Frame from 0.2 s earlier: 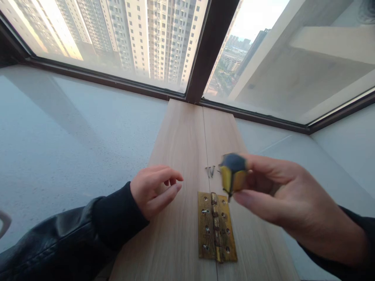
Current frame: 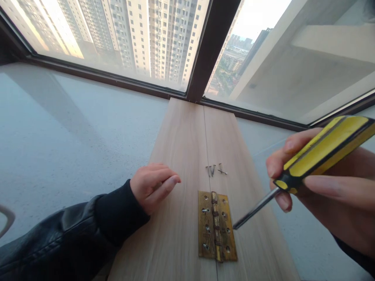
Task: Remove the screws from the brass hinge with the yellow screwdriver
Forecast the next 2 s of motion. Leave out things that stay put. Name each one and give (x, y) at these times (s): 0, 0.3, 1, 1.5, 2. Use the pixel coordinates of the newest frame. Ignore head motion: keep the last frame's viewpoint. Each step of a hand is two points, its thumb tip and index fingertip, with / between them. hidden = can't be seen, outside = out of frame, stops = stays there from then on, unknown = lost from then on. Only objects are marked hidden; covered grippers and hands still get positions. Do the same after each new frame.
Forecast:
yellow and black screwdriver: (254, 177) (290, 183) (274, 184) (276, 185) (277, 191)
left hand: (176, 177)/(178, 186) (176, 178)/(170, 190) stops

